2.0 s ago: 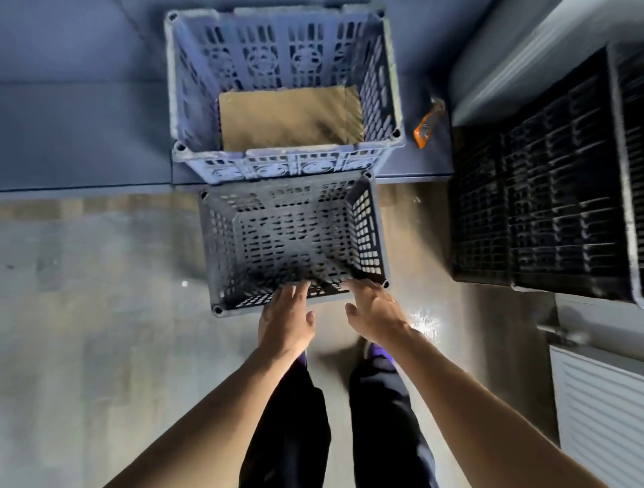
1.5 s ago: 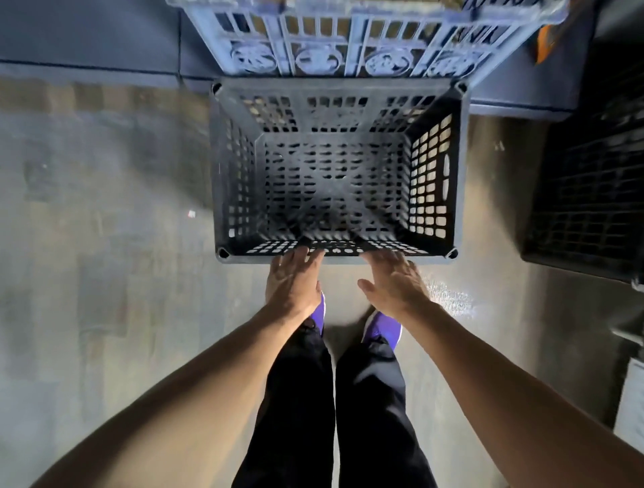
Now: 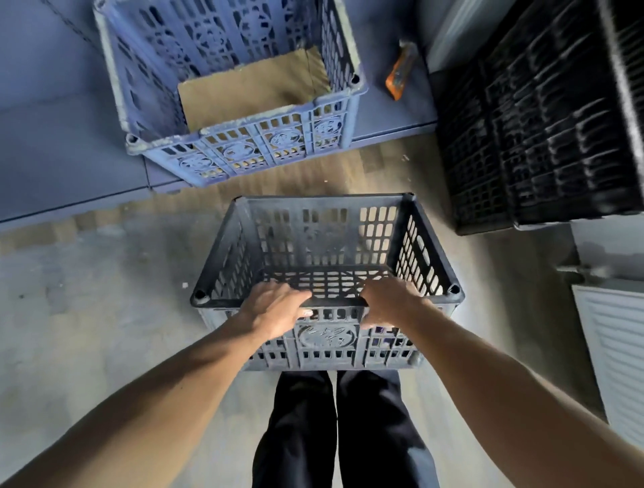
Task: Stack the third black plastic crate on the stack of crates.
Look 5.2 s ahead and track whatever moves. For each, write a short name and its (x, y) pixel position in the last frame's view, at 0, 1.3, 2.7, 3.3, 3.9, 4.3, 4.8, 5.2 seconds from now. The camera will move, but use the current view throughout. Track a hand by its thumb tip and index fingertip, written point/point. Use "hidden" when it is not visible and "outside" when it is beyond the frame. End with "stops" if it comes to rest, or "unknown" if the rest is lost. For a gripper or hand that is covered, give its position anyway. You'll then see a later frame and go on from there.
black plastic crate: (327, 277) hidden hidden hidden outside outside outside outside

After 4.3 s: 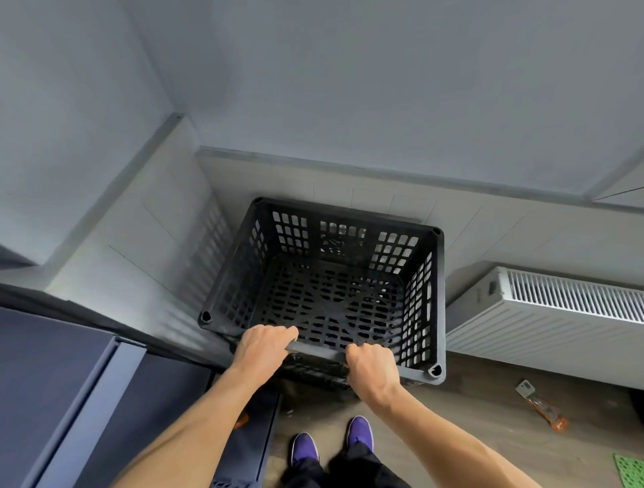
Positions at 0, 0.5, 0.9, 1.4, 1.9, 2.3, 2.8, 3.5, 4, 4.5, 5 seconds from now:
black plastic crate: (330, 294) (327, 295) (322, 297) (319, 295) (325, 301) (321, 299) (317, 298) (322, 294) stops
left hand: (280, 352)/(285, 346) (304, 354)/(311, 347) (292, 356)/(301, 357) (295, 336)/(295, 338) (299, 359)/(297, 359) (263, 348)/(279, 348) (258, 344)/(269, 346) (267, 341)/(278, 346) stops
right hand: (359, 362)/(355, 358) (346, 357)/(353, 354) (340, 366)/(346, 359) (364, 354)/(372, 350) (378, 379)/(375, 378) (377, 380)/(372, 372) (367, 377)/(364, 369) (378, 372)/(372, 365) (382, 375)/(375, 367) (378, 375)/(377, 372) (379, 372)/(375, 373)

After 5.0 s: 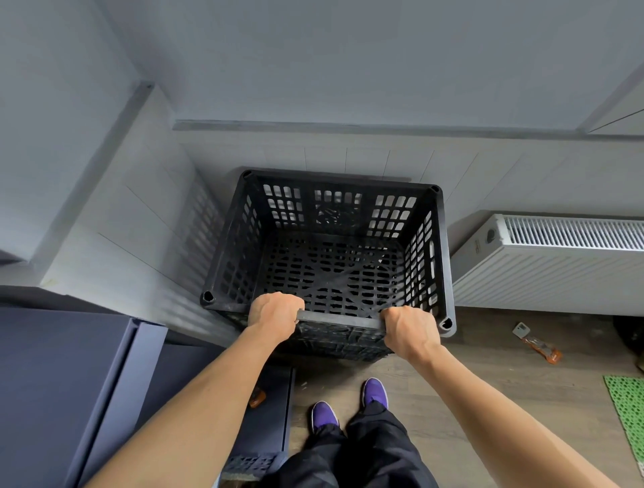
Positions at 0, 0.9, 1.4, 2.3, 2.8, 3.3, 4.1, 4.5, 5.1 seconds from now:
black plastic crate: (332, 262) (346, 270) (375, 281) (354, 273) (339, 263) (343, 261) (349, 263) (352, 265) (345, 267)
left hand: (283, 315)/(295, 317) (412, 341)/(409, 314) (438, 354)/(434, 326) (410, 336)/(400, 311) (412, 327)/(404, 318) (423, 329)/(412, 320) (426, 332)/(410, 317) (420, 333)/(399, 318) (408, 331)/(382, 321)
right hand: (397, 325)/(393, 327) (449, 334)/(430, 323) (514, 347)/(486, 333) (449, 305)/(459, 301) (442, 297)/(453, 270) (451, 294)/(453, 283) (431, 319)/(465, 314) unknown

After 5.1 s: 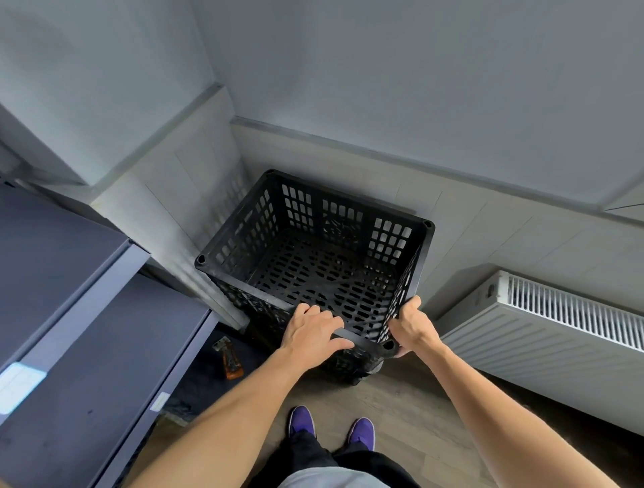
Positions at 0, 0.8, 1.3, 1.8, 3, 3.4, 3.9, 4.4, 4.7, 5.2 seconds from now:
black plastic crate: (320, 267) (316, 264) (316, 265) (319, 263) (350, 264) (352, 260) (355, 261) (351, 258) stops
left hand: (352, 339)/(337, 325) (357, 338)/(349, 331) (361, 341)/(353, 331) (359, 339)/(348, 321) (217, 280)/(219, 268) (218, 279)/(220, 267) (223, 282)/(221, 269) (245, 288)/(246, 281) (263, 298)/(264, 287) (263, 298)/(265, 283)
right hand: (386, 326)/(404, 323) (403, 324)/(410, 315) (397, 322)/(409, 314) (403, 323)/(418, 308) (296, 317)/(287, 290) (298, 313)/(286, 287) (297, 318)/(286, 294) (311, 327)/(314, 311) (311, 313)/(317, 315) (317, 314)/(325, 324)

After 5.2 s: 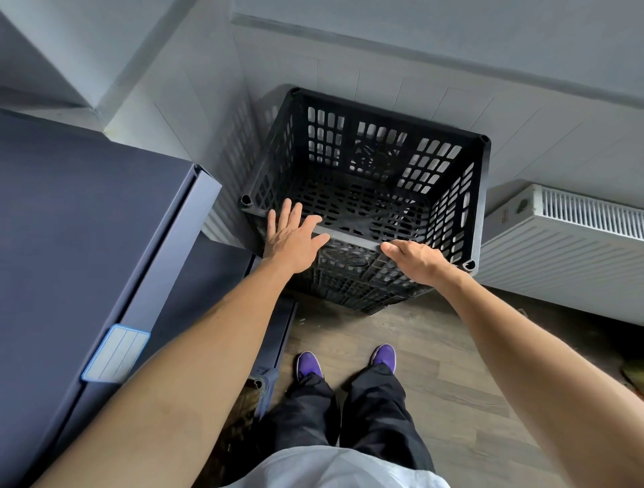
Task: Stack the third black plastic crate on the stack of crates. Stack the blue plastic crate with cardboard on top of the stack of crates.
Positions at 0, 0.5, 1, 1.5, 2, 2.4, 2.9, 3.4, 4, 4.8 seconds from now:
black plastic crate: (366, 191) (346, 181) stops
blue plastic crate with cardboard: (247, 408) (247, 408) (247, 408) (247, 408) (247, 408) (247, 408) (247, 408) outside outside outside
left hand: (322, 233)/(317, 218) (344, 277)/(336, 249) (372, 393)/(357, 370) outside/(303, 478) outside outside outside outside/(230, 487) outside outside
right hand: (385, 242)/(387, 253) (400, 278)/(401, 245) (420, 366)/(400, 342) (362, 453)/(341, 434) outside outside outside/(238, 479) (253, 466)/(233, 459) (291, 466)/(282, 463) outside

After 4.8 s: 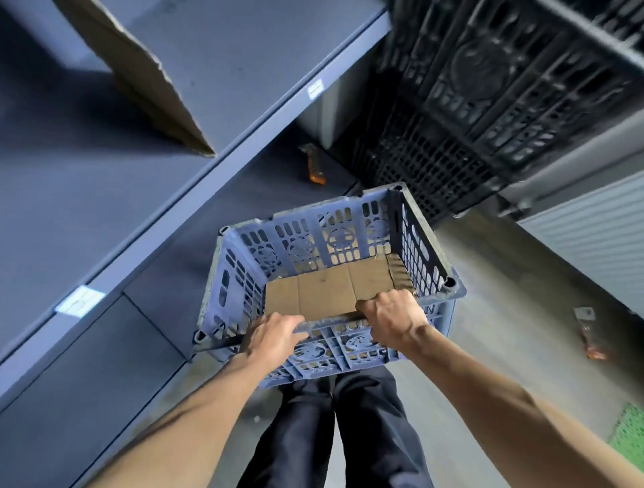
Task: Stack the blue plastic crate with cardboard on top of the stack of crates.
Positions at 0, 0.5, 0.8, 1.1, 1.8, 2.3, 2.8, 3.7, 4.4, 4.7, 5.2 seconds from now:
blue plastic crate with cardboard: (327, 282) (399, 294) (469, 311) (577, 340) outside outside outside outside outside outside outside
left hand: (307, 327)/(304, 311) (376, 341)/(366, 337) (458, 367)/(446, 372) (603, 410)/(618, 448) unknown
right hand: (375, 304)/(368, 309) (467, 363)/(458, 355) (605, 430)/(579, 408) outside unknown

